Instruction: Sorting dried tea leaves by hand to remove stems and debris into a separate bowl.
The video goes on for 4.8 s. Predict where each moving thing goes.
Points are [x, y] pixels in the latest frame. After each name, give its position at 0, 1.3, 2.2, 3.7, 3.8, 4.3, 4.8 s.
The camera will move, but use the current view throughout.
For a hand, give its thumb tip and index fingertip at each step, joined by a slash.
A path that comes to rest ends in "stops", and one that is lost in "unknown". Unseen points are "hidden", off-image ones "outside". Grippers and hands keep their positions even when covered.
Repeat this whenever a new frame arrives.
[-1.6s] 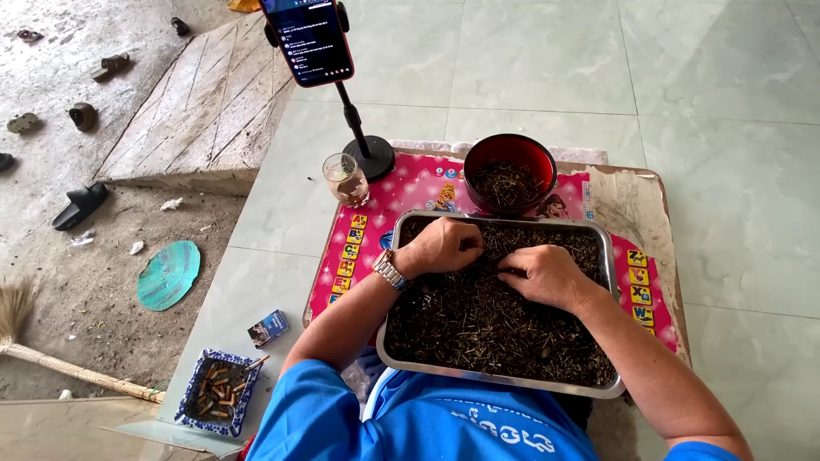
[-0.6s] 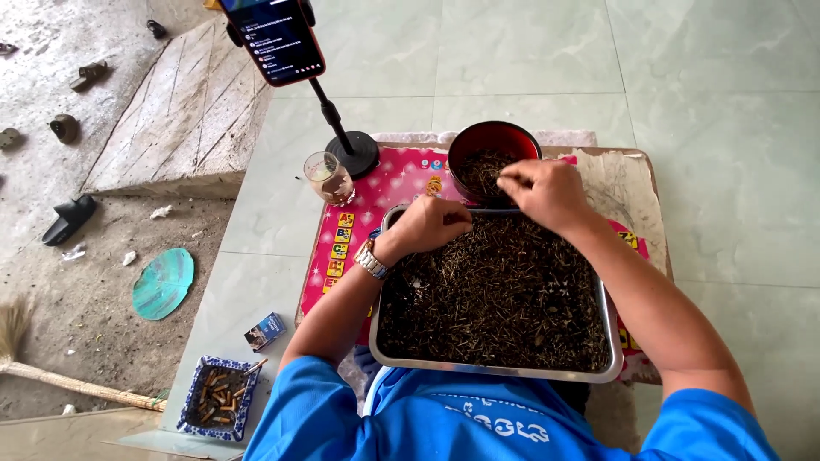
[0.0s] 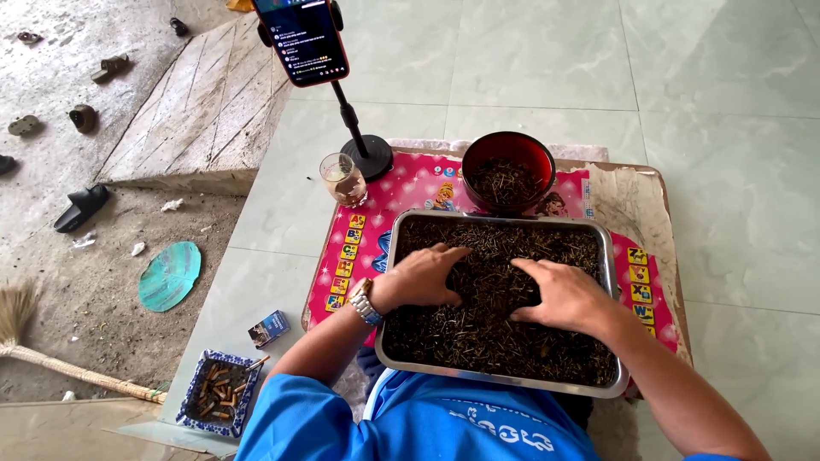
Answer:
left hand: [462, 307]/[470, 250] [481, 262]/[479, 254] [493, 259]/[489, 254] [475, 271]/[475, 270] [478, 269]/[476, 267] [469, 269]/[465, 267] [470, 272]/[464, 269]
right hand: [505, 318]/[514, 261] [506, 256]/[503, 251] [501, 267]/[503, 259] [499, 288]/[497, 276] [495, 286]/[493, 277] [490, 290]/[490, 278] [494, 281]/[494, 276]

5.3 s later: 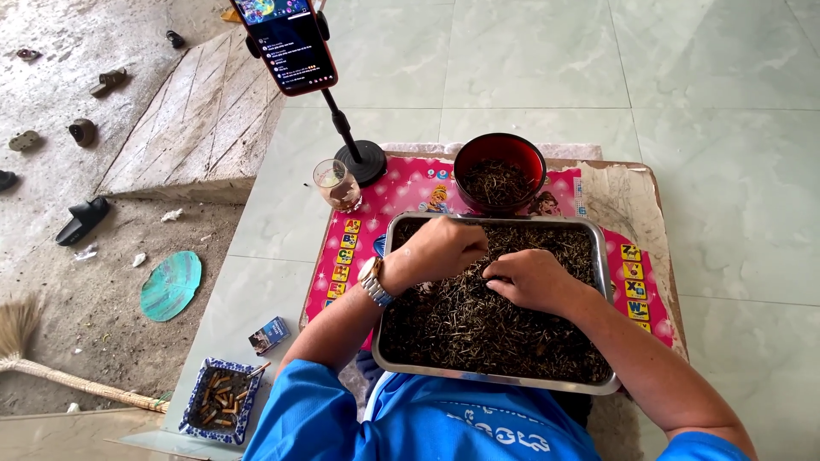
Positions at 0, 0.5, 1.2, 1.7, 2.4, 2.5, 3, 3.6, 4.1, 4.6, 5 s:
left hand: [482, 254]/[480, 253] [502, 214]/[505, 208] [482, 266]/[482, 256] [478, 257]/[474, 252] [476, 262]/[475, 258] [478, 259]/[477, 256] [479, 250]/[478, 245] [492, 220]/[493, 211] [468, 262]/[473, 253] [467, 255]/[477, 241] [469, 265]/[471, 254]
right hand: [489, 283]/[488, 278] [492, 278]/[493, 277] [497, 260]/[490, 258] [490, 225]/[486, 206] [492, 270]/[493, 264] [493, 270]/[492, 266] [494, 259]/[491, 259] [489, 261]/[490, 258] [488, 187]/[484, 162] [496, 264]/[495, 258] [491, 256]/[487, 253]

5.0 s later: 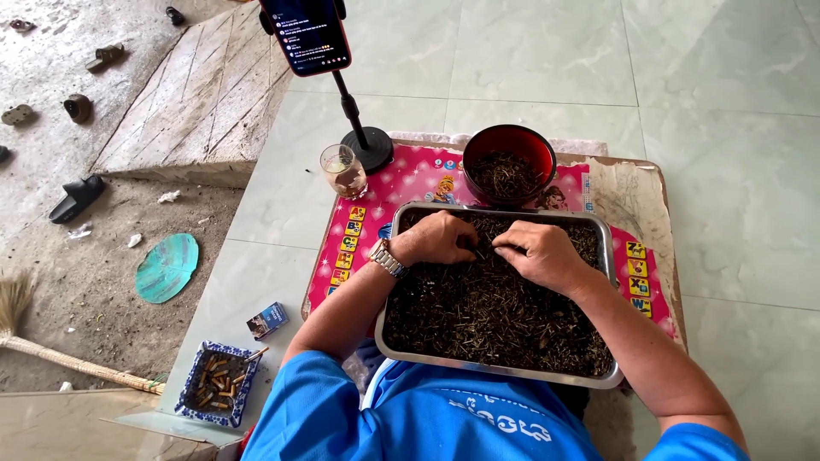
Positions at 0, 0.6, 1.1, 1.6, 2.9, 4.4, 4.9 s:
left hand: [474, 258]/[476, 247] [477, 258]/[479, 247] [470, 250]/[468, 244] [477, 247]/[473, 240] [486, 258]/[492, 253] [472, 275]/[468, 245] [480, 298]/[498, 247]
right hand: [497, 249]/[493, 246] [494, 216]/[494, 207] [499, 261]/[495, 258] [506, 235]/[503, 237] [503, 256]/[497, 255] [539, 282]/[539, 247] [506, 300]/[486, 231]

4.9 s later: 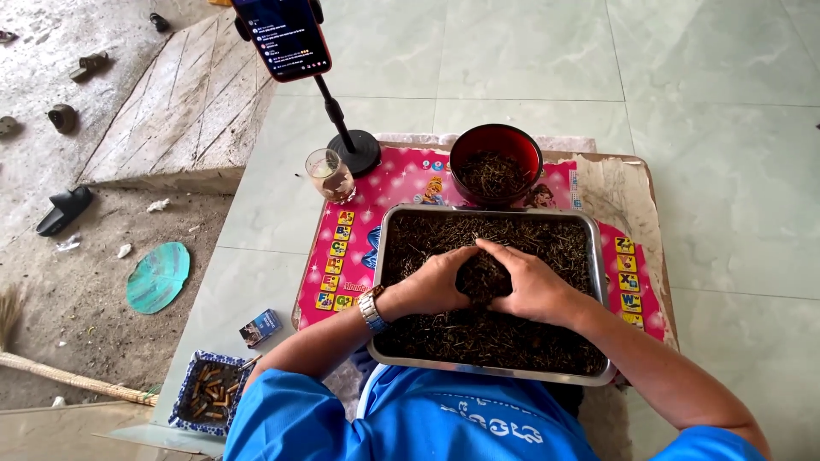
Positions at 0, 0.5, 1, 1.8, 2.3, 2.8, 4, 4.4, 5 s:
left hand: [468, 300]/[485, 248] [472, 265]/[481, 245] [481, 254]/[482, 247] [480, 260]/[485, 254] [485, 184]/[488, 174] [477, 207]/[480, 201] [461, 257]/[462, 248] [462, 250]/[454, 246] [466, 260]/[465, 242]
right hand: [494, 300]/[472, 233] [501, 269]/[497, 238] [490, 254]/[486, 250] [488, 260]/[487, 256] [489, 256]/[491, 255] [493, 237]/[496, 237] [486, 249]/[485, 244] [484, 248]/[485, 249] [496, 182]/[514, 192]

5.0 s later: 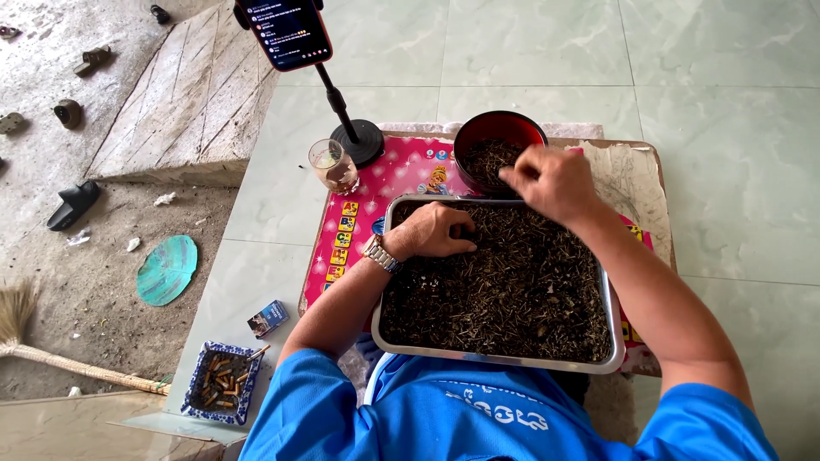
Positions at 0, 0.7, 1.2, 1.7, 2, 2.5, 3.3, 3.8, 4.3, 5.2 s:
left hand: [472, 249]/[470, 231] [470, 247]/[471, 237] [470, 242]/[464, 237] [471, 240]/[471, 232] [470, 230]/[470, 224] [484, 190]/[488, 183] [461, 248]/[464, 241] [461, 257]/[463, 252] [465, 246]/[464, 247] [492, 215]/[483, 189]
right hand: [502, 170]/[520, 179] [490, 247]/[490, 240] [486, 248]/[487, 245] [487, 237]/[490, 240] [495, 232]/[501, 239] [491, 236]/[485, 232] [501, 150]/[499, 143] [479, 256]/[487, 241] [488, 251]/[490, 247] [487, 250]/[491, 249]

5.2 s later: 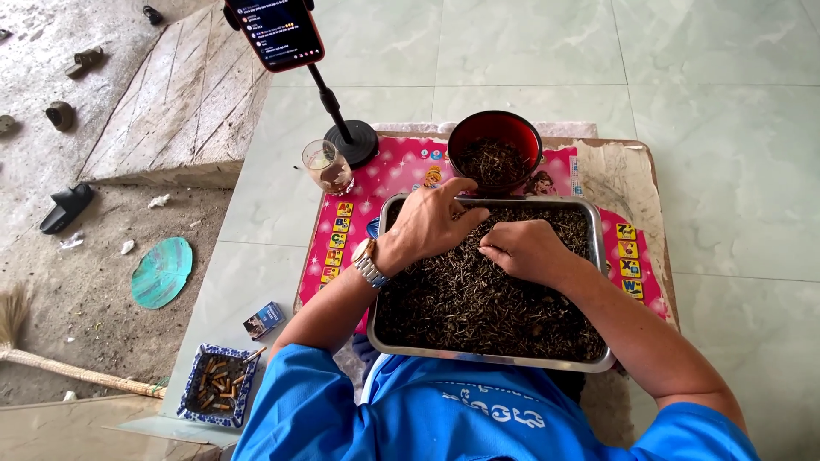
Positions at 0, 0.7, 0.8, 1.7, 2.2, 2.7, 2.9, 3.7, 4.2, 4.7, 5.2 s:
left hand: [486, 214]/[477, 189] [461, 244]/[463, 230] [453, 244]/[462, 213] [466, 285]/[463, 261] [460, 267]/[463, 240] [461, 292]/[476, 256] [470, 264]/[481, 238] [480, 263]/[477, 252] [489, 260]/[495, 245] [482, 260]/[478, 258] [479, 254]/[472, 259]
right hand: [482, 250]/[486, 248] [496, 168]/[497, 161] [500, 208]/[497, 165] [488, 287]/[491, 251] [498, 266]/[499, 232] [491, 292]/[474, 244] [494, 256]/[478, 230] [495, 257]/[476, 242] [497, 254]/[481, 211] [494, 258]/[476, 238] [498, 259]/[493, 246]

